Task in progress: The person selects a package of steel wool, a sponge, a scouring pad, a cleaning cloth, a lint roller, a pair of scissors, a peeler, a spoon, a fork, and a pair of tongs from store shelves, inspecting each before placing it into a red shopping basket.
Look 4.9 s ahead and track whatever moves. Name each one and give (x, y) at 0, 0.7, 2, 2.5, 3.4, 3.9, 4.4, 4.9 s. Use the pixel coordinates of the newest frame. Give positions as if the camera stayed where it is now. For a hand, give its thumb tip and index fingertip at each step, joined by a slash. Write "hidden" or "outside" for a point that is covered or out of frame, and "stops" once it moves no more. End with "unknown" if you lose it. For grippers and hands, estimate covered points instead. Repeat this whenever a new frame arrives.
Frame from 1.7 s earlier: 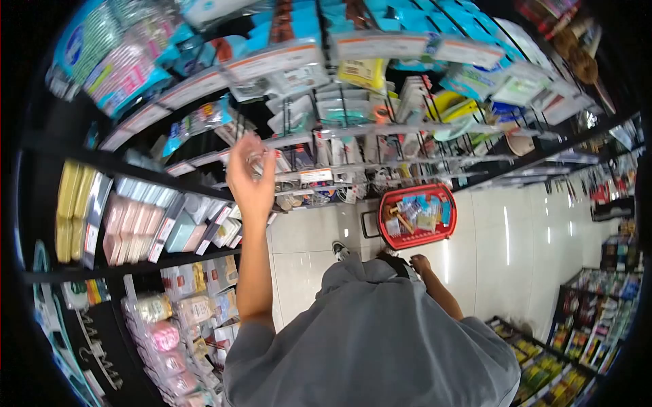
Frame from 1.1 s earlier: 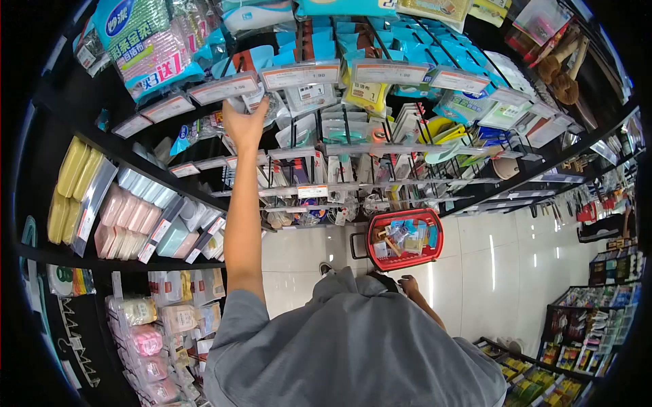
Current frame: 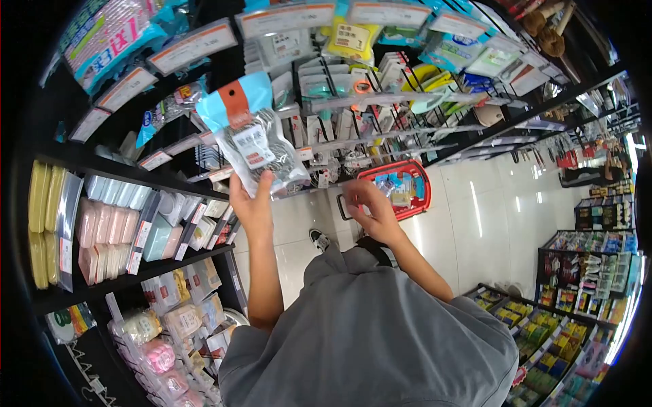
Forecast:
steel wool pack with blue and brown header: (252, 137) (379, 193) (385, 196) stops
long blue-ended bag of steel scourers: (171, 109) (171, 109) (171, 109) (171, 109) (303, 214) (361, 212) (385, 197) (382, 204)
left hand: (267, 171)/(251, 160) (443, 259)/(417, 208) (363, 268)/(355, 259) (187, 142)/(176, 129) (307, 227)/(321, 219) (345, 225)/(332, 201) (397, 237)/(391, 221) (402, 245)/(395, 216)
right hand: (352, 209)/(350, 191) (467, 217)/(427, 189) (403, 277)/(404, 277) (385, 260)/(383, 258) (373, 229)/(366, 222) (378, 254)/(380, 219) (407, 230)/(414, 201) (409, 233)/(408, 206)

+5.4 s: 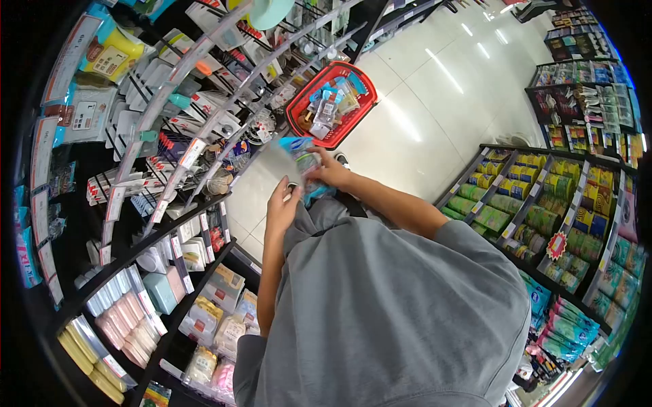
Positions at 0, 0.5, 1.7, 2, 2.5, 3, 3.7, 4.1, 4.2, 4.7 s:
long blue-ended bag of steel scourers: (309, 168) (323, 113) (323, 113) (323, 113) (323, 113) (323, 113) hidden hidden hidden hidden
silver scrub pad pack: (81, 114) (81, 114) (90, 116) (97, 140) (264, 128) (244, 145) (331, 138) (317, 113) stops
left hand: (297, 188)/(291, 179) (292, 201)/(287, 192) (90, 145)/(89, 144) (101, 181)/(103, 172) (287, 197)/(268, 181) (268, 187)/(239, 168) (302, 204)/(289, 188) (306, 204)/(294, 189) (306, 199)/(294, 184) (143, 66)/(101, 91)
right hand: (307, 176)/(309, 149) (343, 173)/(346, 163) (358, 184)/(359, 182) (344, 168)/(343, 164) (285, 173)/(267, 138) (303, 196)/(285, 170) (334, 150)/(333, 140) (353, 177)/(355, 175) (363, 176)/(365, 177) (388, 175)/(386, 176)

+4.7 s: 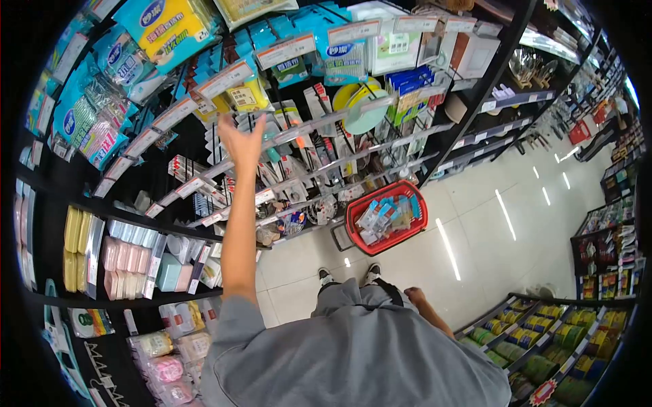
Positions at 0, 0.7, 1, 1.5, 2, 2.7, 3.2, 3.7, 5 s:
yellow sponge pack: (246, 91) (260, 132) (320, 226) (336, 224) (341, 261) (347, 258) (360, 254) (375, 253) (398, 209)
left hand: (264, 119)/(231, 113) (286, 145)/(249, 140) (305, 237)/(336, 217) (319, 252)/(304, 223) (118, 316)/(95, 297) (118, 313)/(97, 303) (133, 344)/(107, 339) (215, 399)/outside outside
right hand: (405, 292)/(403, 292) (409, 279)/(408, 279) (374, 246)/(370, 233) (335, 262)/(352, 225) (341, 270)/(348, 256) (345, 267)/(353, 254) (363, 265)/(370, 252) (383, 263)/(389, 250) (410, 281)/(413, 272)

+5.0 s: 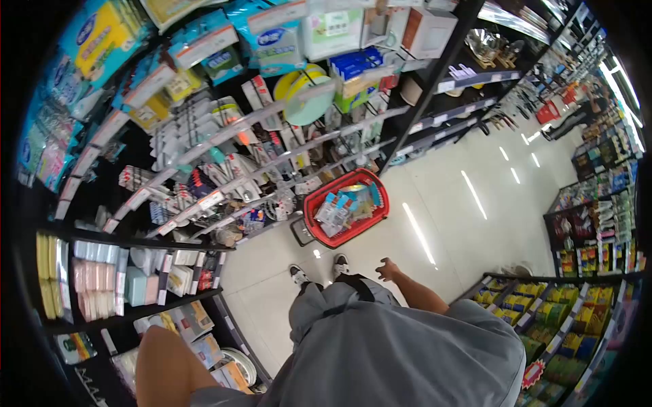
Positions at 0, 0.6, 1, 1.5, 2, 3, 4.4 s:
green scouring pad pack: (219, 59) (219, 59) (219, 59) (223, 63) (227, 97) (362, 194) (345, 209)
right hand: (374, 272)/(377, 262) (375, 267)/(380, 258) (379, 267)/(386, 260) (364, 261)/(376, 255) (339, 218)/(340, 209) (400, 203)/(386, 178) (375, 259)/(379, 252)

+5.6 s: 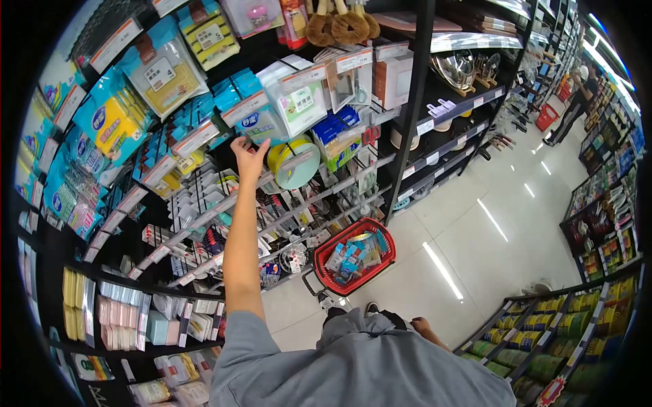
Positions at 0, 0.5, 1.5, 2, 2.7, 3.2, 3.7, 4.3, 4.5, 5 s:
blue pack of silver cleaning sponges: (257, 122) (264, 122) (345, 238) (347, 263) (377, 303) (367, 254) stops
left hand: (266, 140)/(245, 137) (271, 139)/(252, 135) (360, 273)/(340, 255) (373, 298)/(357, 273) (328, 312)/(323, 305) (320, 314)/(315, 306) (369, 293)/(365, 280) (300, 125)/(276, 125) (299, 119)/(279, 120) (283, 130)/(280, 135)
right hand: (410, 323)/(412, 319) (413, 321)/(413, 320) (385, 281)/(383, 264) (372, 292)/(376, 264) (376, 299)/(381, 302) (372, 298)/(375, 297) (421, 330)/(419, 330) (421, 328)/(418, 329) (422, 317)/(420, 316) (411, 297)/(413, 293)

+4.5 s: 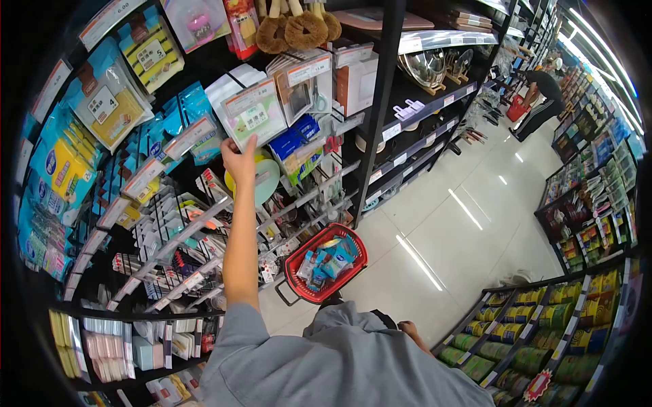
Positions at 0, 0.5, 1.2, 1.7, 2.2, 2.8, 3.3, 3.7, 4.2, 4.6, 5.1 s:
white and green cloth packet: (254, 115) (245, 127) (310, 201) (335, 219) (383, 239) (366, 271) (321, 262) stops
gray gadget on orange and white card: (296, 92) (296, 92) (296, 92) (296, 92) (296, 92) (296, 92) (296, 92) (296, 92) (297, 90) (301, 96) (331, 119)
left hand: (252, 137)/(232, 139) (235, 153)/(232, 158) (298, 231)/(292, 234) (354, 248)/(337, 220) (361, 259)/(355, 249) (333, 360)/(334, 365) (316, 328)/(317, 330) (312, 244)/(308, 238) (295, 113)/(280, 115) (294, 120)/(285, 118) (319, 147)/(312, 140)
right hand: (399, 323)/(397, 322) (386, 305)/(388, 301) (342, 241)/(347, 221) (349, 244)/(347, 221) (396, 244)/(394, 238) (374, 268)/(372, 265) (364, 281)/(365, 281) (404, 277)/(404, 278) (407, 288)/(405, 288) (410, 290)/(409, 290) (398, 254)/(396, 252)

